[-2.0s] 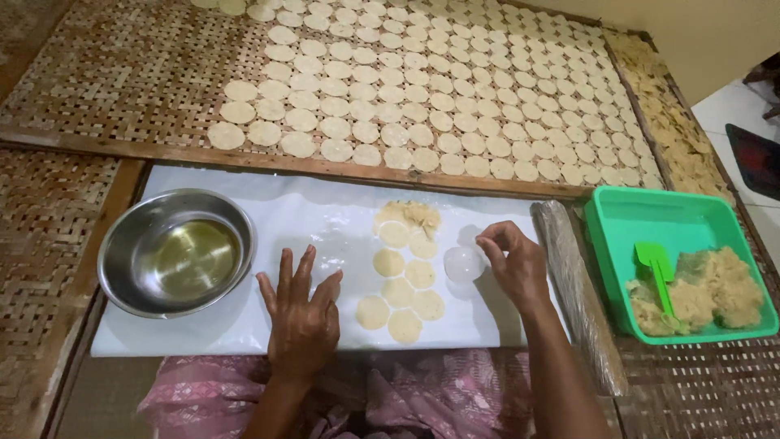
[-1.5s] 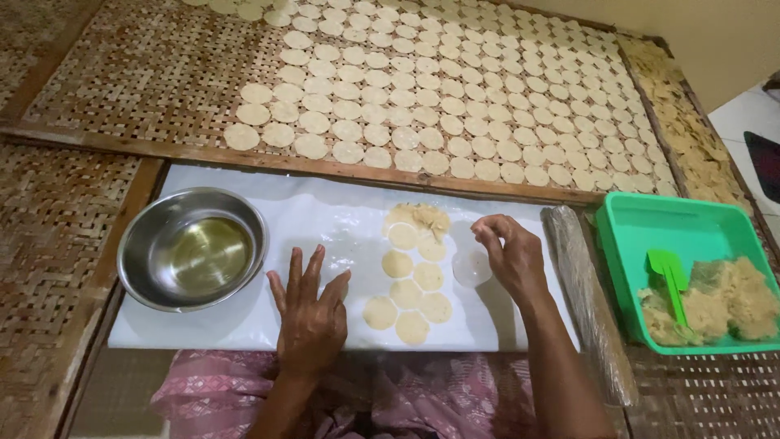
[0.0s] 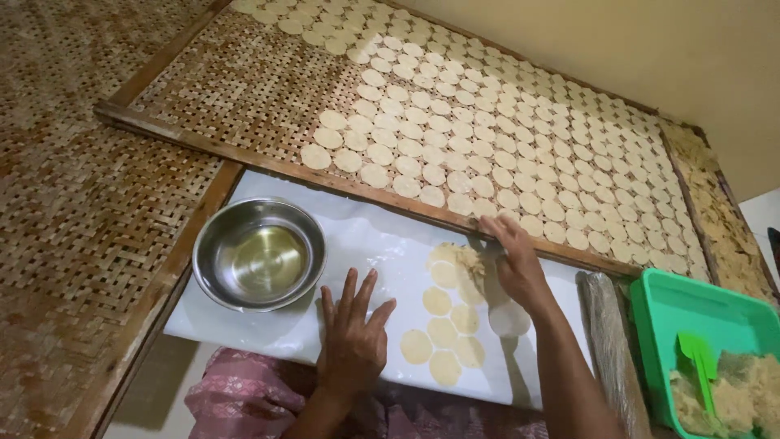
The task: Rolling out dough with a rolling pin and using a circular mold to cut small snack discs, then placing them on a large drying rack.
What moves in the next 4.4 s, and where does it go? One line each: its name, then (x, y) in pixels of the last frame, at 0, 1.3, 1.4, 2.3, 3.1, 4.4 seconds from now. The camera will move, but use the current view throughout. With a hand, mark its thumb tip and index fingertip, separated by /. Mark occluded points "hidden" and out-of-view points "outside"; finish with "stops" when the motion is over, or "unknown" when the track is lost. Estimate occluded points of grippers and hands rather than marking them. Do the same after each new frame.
left hand: (376, 329)/(389, 302) (383, 328)/(379, 283) (382, 330)/(376, 283) (376, 324)/(387, 304) (391, 322)/(409, 304) (394, 244)/(421, 223)
right hand: (499, 251)/(484, 219) (328, 280)/(305, 270) (325, 278)/(304, 271) (502, 269)/(499, 268) (505, 313)/(499, 307) (506, 298)/(505, 285)

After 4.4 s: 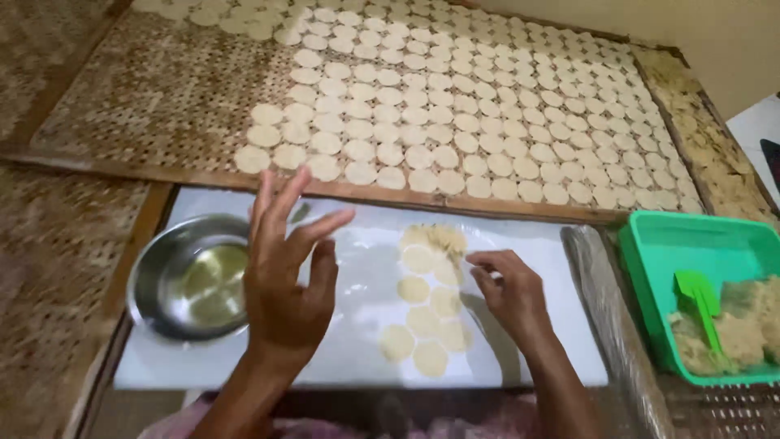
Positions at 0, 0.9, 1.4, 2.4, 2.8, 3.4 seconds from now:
thin round dough disc: (418, 259) (423, 253) (425, 250) (389, 261) (384, 233) (354, 214)
small thin pick: (457, 261) (446, 248) (441, 243) (431, 242) (425, 242) (379, 230)
left hand: (323, 242)/(346, 214) (387, 287)/(413, 261) (344, 249)/(361, 220) (383, 273)/(397, 223) (366, 254)/(384, 215) (311, 216)/(347, 198)
right hand: (477, 271)/(474, 257) (412, 254)/(414, 233) (442, 251)/(437, 239) (420, 242)/(392, 223) (435, 229)/(428, 210) (392, 225)/(383, 216)

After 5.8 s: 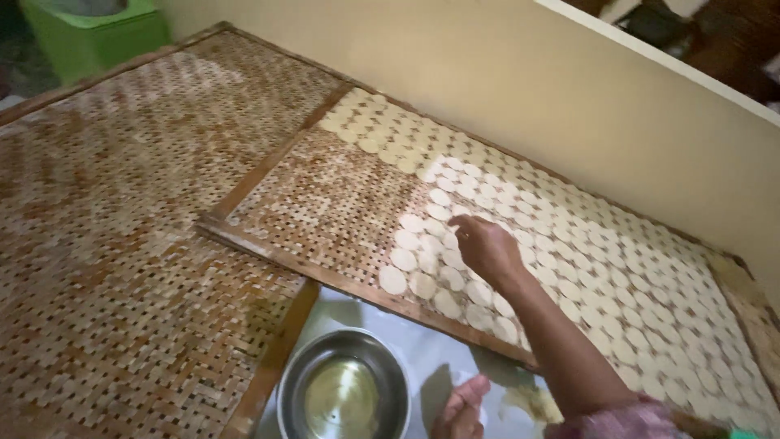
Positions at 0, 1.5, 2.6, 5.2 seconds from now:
thin round dough disc: hidden hidden (572, 427) (410, 197)
small thin pick: hidden hidden (588, 421) (426, 193)
left hand: (472, 395)/(486, 386) (492, 384)/(496, 356) (515, 398)/(514, 377) unknown
right hand: (461, 235)/(451, 227) (568, 428)/(567, 403) (588, 431)/(586, 401) (426, 195)/(424, 186)

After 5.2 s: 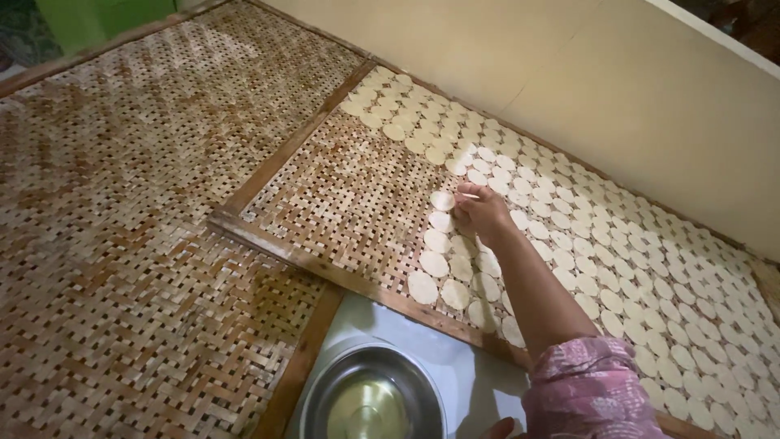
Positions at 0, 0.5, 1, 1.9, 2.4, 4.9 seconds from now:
thin round dough disc: outside outside outside outside hidden (451, 183)
small thin pick: (461, 198) hidden hidden outside outside (466, 178)
right hand: (461, 201)/(459, 190) (458, 207)/(450, 188) (530, 250)/(513, 232) outside outside (466, 183)/(465, 175)

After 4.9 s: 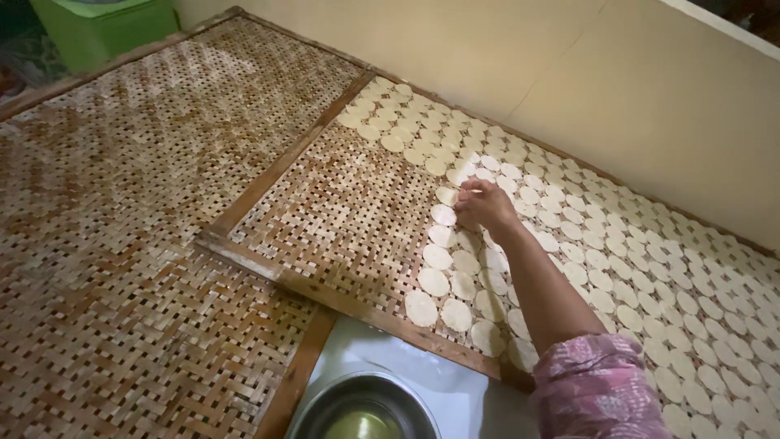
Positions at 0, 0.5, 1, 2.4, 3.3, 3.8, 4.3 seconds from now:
thin round dough disc: outside outside outside hidden outside (508, 373) (379, 279)
small thin pick: (463, 190) hidden hidden hidden outside (509, 398) (401, 269)
right hand: (463, 195)/(462, 187) (460, 207)/(455, 197) (600, 327)/(588, 300) outside outside (530, 373)/(520, 345) (398, 276)/(392, 263)

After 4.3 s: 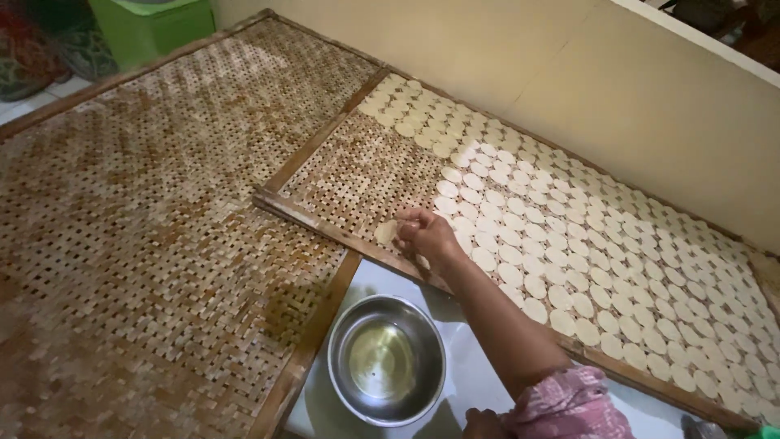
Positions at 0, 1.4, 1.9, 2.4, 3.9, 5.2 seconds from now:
thin round dough disc: (388, 232) (400, 253) stops
small thin pick: (405, 223) hidden (599, 414) outside outside hidden
right hand: (403, 229)/(398, 219) (415, 272)/(417, 250) (606, 432)/(603, 417) outside outside outside

